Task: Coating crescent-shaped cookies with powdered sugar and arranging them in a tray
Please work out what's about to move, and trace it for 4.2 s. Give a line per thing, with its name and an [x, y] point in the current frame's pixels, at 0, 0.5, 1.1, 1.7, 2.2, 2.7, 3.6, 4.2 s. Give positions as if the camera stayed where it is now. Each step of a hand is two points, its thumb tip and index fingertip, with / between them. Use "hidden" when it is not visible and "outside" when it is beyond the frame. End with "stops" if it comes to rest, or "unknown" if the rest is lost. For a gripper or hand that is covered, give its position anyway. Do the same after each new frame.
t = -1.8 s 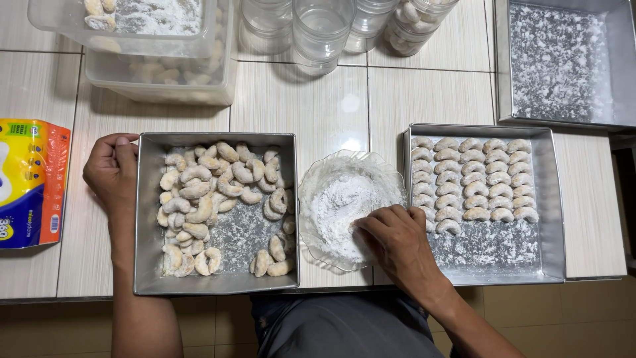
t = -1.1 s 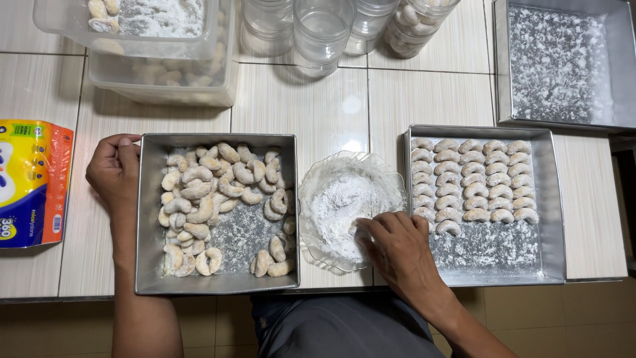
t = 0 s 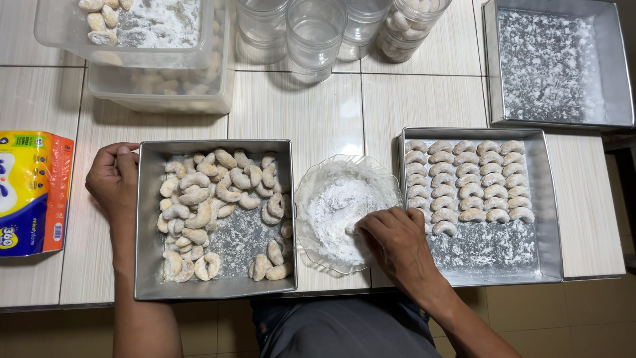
crescent-shaped cookie: [351, 228] [351, 224] [355, 221] [351, 224] [353, 215] [350, 220] [352, 223] [355, 224]
right hand: [360, 236]/[360, 228] [359, 237]/[358, 225] [364, 231]/[364, 219] [358, 236]/[358, 222] [361, 228]/[362, 211] stops

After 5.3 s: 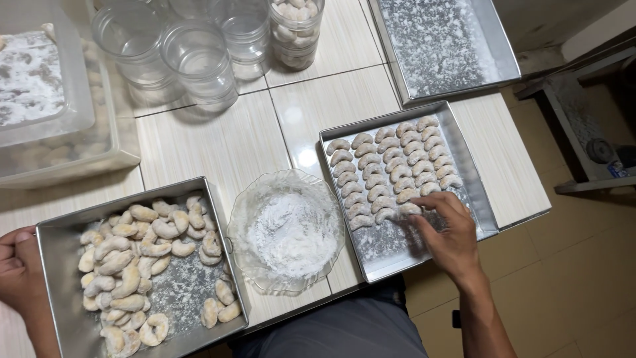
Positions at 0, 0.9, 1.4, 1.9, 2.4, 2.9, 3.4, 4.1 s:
crescent-shaped cookie: [210, 311] [210, 311] [210, 311] [210, 311] [210, 311] [207, 318] [204, 314] [275, 227]
left hand: [21, 236]/[34, 230] [20, 238]/[34, 233] [22, 239]/[33, 232] [4, 245]/[22, 233] [1, 242]/[20, 233] outside/[21, 233] [2, 238]/[24, 232] [13, 236]/[30, 229]
right hand: [409, 219]/[410, 205] [412, 216]/[413, 207] [381, 221]/[384, 209] [289, 247]/[271, 239] [187, 327]/[189, 323] [190, 332]/[192, 328] [201, 328]/[187, 320] [259, 249]/[252, 236]

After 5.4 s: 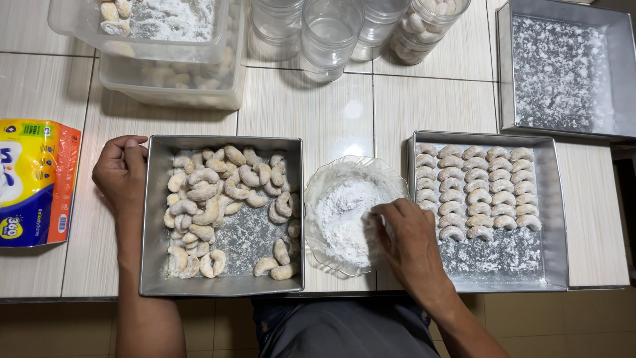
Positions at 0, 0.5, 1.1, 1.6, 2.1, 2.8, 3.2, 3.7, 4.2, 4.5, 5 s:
crescent-shaped cookie: [369, 216] [357, 228] [358, 231] [357, 232] [356, 234] [354, 234] [355, 234] [356, 231] [358, 231] [363, 226] [365, 218]
right hand: [367, 233]/[371, 221] [360, 241]/[357, 233] [362, 243]/[358, 227] [359, 243]/[363, 231] [362, 243]/[363, 231] [362, 246]/[363, 234] [363, 245]/[362, 234] [364, 241]/[365, 234] [365, 242]/[364, 228] [369, 238]/[370, 224] [371, 228]/[373, 218]

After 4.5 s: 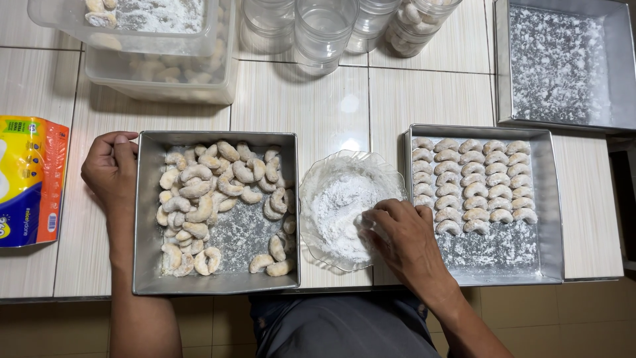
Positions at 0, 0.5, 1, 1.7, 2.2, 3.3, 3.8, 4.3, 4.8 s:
right hand: [365, 233]/[366, 219] [367, 223]/[370, 213] [361, 225]/[366, 216] [362, 237]/[360, 223] [363, 233]/[360, 218] [370, 236]/[366, 219] [373, 225]/[370, 203] [369, 227]/[367, 214] [376, 225]/[373, 205]

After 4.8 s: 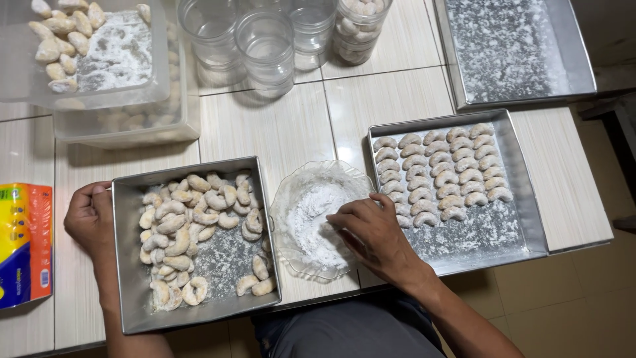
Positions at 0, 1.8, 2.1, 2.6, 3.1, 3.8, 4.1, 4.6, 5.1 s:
crescent-shaped cookie: [331, 225] [475, 210] stops
crescent-shaped cookie: [245, 283] [245, 283] [245, 283] [245, 283] [245, 283] [245, 260] [244, 246] [294, 227] [331, 214]
left hand: [97, 191]/[108, 186] [92, 189]/[106, 185] [94, 192]/[102, 187] [78, 196]/[94, 190] [77, 193]/[89, 188] [78, 191]/[94, 186] [81, 191]/[95, 186] [86, 192]/[100, 188] [86, 192]/[100, 188]
right hand: [340, 230]/[331, 213] [476, 214]/[476, 205] [403, 220]/[402, 210] [305, 243]/[291, 240] [219, 294]/[224, 287] [212, 288]/[223, 277] [228, 264]/[223, 254] [338, 213]/[334, 195] [330, 223]/[329, 217]

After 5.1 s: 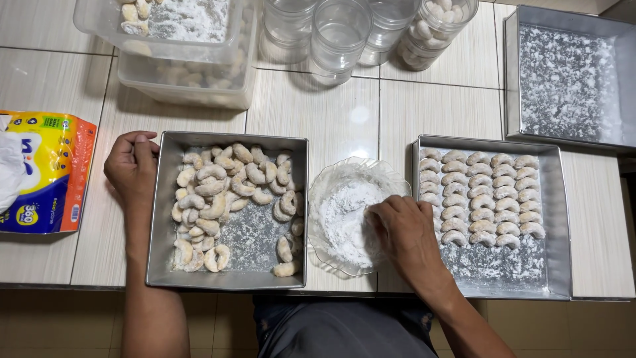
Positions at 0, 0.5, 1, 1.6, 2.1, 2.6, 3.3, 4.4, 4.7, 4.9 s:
crescent-shaped cookie: [369, 212] [358, 234] [362, 232] [360, 233] [357, 234] [358, 234] [366, 223] [364, 227] stops
right hand: [373, 220]/[373, 214] [361, 248]/[362, 240] [368, 248]/[364, 233] [377, 246]/[368, 236] [371, 250]/[363, 232] [365, 241]/[368, 234] [373, 233]/[372, 223] [371, 238]/[370, 226] [383, 241]/[369, 223] [379, 240]/[371, 228]

